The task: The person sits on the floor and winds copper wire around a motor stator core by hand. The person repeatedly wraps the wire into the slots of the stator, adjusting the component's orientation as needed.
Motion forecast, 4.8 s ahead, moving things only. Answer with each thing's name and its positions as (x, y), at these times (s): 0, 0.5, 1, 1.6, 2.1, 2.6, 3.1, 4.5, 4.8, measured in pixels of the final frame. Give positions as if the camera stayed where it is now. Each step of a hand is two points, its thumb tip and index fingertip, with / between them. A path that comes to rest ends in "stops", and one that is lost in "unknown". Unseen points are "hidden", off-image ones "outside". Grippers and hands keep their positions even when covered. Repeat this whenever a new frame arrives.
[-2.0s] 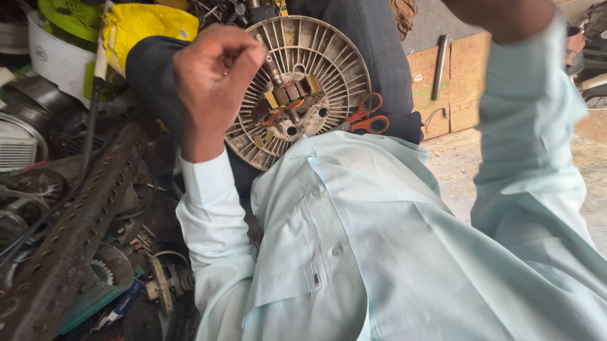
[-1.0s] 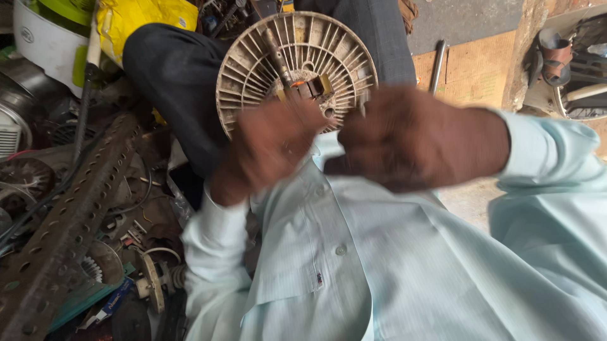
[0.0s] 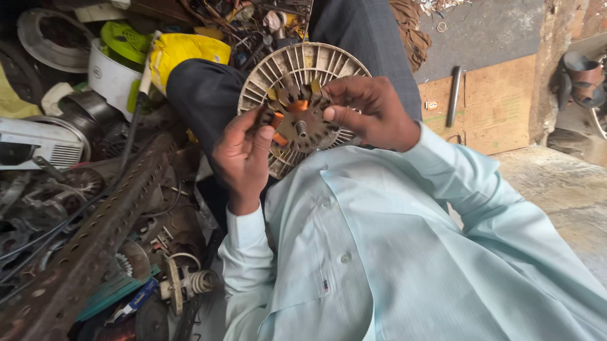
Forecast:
motor stator core with shaft and copper coils: (299, 118) (301, 142) (295, 111) (305, 108) (297, 109) stops
left hand: (270, 128)/(262, 110) (263, 173)/(251, 135) (271, 132)/(265, 112) (295, 120)/(298, 110) (299, 103)/(292, 99) (317, 88)/(305, 79) (311, 81)/(295, 76) (317, 141)/(307, 127) (319, 83)/(307, 73)
right hand: (333, 114)/(327, 97) (333, 107)/(321, 115) (328, 119)/(322, 101) (309, 93)/(300, 92) (341, 171)/(347, 166) (350, 108)/(344, 104) (335, 69)/(333, 61) (325, 123)/(317, 119) (347, 69)/(341, 64)

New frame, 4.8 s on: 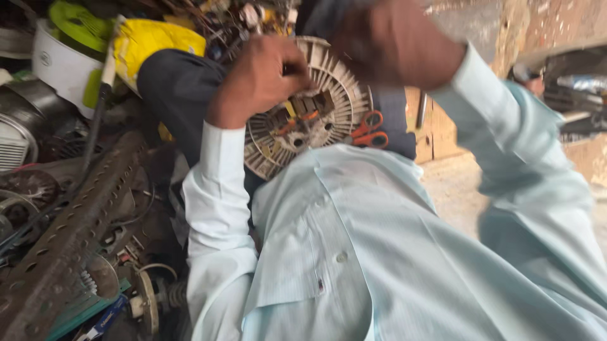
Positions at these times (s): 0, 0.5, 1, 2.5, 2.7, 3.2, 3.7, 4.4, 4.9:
motor stator core with shaft and copper coils: (302, 112) (302, 112) (302, 112) (302, 112) (302, 112) (302, 112) (302, 112) (314, 94) (317, 92)
left hand: (314, 72)/(301, 62) (293, 81)/(278, 79) (302, 107)/(292, 103) unknown
right hand: (344, 59)/(338, 54) (324, 50)/(319, 45) (301, 61)/(298, 57) (414, 7)/(411, 16) (372, 37)/(371, 35) (333, 154)/(331, 152) (307, 58)/(296, 50) (319, 111)/(313, 89) (324, 116)/(326, 77)

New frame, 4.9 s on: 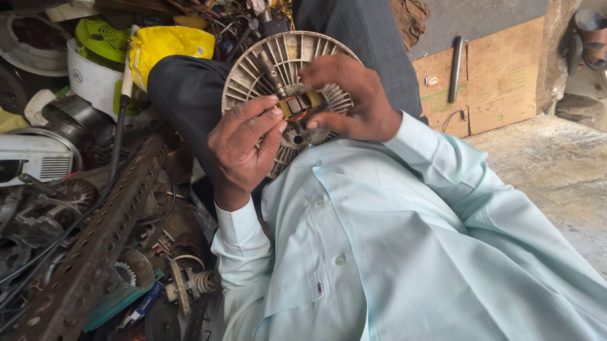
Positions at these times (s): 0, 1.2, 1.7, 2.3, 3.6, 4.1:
motor stator core with shaft and copper coils: (294, 106) (244, 139) stops
left hand: (284, 120)/(279, 111) (285, 82)/(277, 76) (290, 84)/(274, 83) (288, 80)/(274, 75) (293, 94)/(287, 84) (296, 81)/(282, 72)
right hand: (309, 126)/(308, 86) (328, 133)/(323, 131) (328, 76)/(317, 71) (316, 64)/(307, 55) (334, 139)/(325, 134) (334, 100)/(318, 92)

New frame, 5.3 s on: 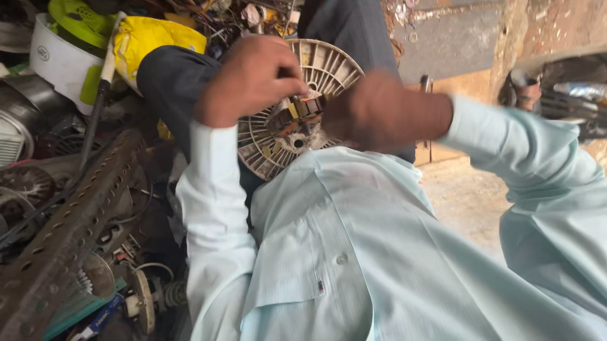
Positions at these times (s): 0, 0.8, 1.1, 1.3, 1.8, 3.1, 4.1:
left hand: (309, 81)/(300, 75) (309, 130)/(304, 129) (316, 87)/(306, 79) (303, 118)/(302, 113) (309, 88)/(302, 80) (309, 48)/(303, 46) (267, 120)/(262, 114)
right hand: (337, 128)/(334, 128) (317, 89)/(305, 84) (354, 97)/(345, 91) (333, 129)/(321, 128) (350, 152)/(347, 140) (363, 31)/(364, 18) unknown

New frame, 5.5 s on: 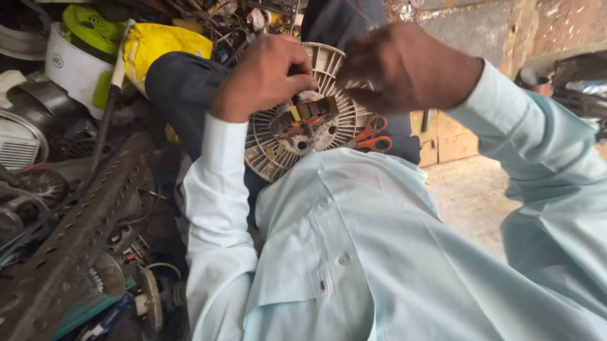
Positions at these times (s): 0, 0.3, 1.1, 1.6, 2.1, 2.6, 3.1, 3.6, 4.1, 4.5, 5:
thin copper wire strand: (362, 16) hidden hidden hidden outside hidden hidden hidden hidden outside hidden
left hand: (317, 83)/(304, 73) (306, 69)/(292, 65) (308, 88)/(300, 78) (306, 82)/(287, 80) (298, 106)/(290, 102) (303, 129)/(301, 126) (298, 125)/(294, 121) (309, 95)/(300, 86) (315, 80)/(305, 69) (302, 103)/(291, 101) (305, 125)/(297, 128)
right hand: (355, 84)/(345, 72) (349, 94)/(338, 88) (358, 129)/(340, 124) (330, 75)/(329, 68) (313, 63)/(314, 58) (313, 86)/(301, 79) (327, 121)/(308, 125) (337, 151)/(342, 146) (347, 106)/(344, 101) (314, 59)/(308, 52) (310, 88)/(313, 82)

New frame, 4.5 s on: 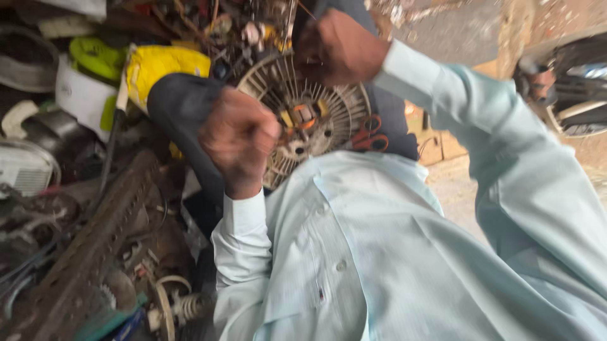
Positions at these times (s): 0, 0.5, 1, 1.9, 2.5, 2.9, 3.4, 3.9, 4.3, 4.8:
thin copper wire strand: (308, 12) hidden hidden hidden hidden hidden (307, 38) hidden hidden hidden
left hand: (291, 112)/(280, 111) (296, 133)/(289, 136) (303, 135)/(300, 129) (310, 143)/(307, 122) (312, 98)/(294, 91) (299, 135)/(290, 135) (307, 139)/(303, 134) (298, 108)/(293, 102) (308, 90)/(298, 83) (289, 104)/(277, 103)
right hand: (302, 71)/(296, 65) (299, 99)/(302, 92) (317, 131)/(305, 131) (326, 155)/(300, 148) (333, 93)/(333, 86) (299, 89)/(290, 86) (317, 123)/(315, 118) (335, 155)/(329, 151) (334, 78)/(329, 76) (317, 65)/(313, 60)

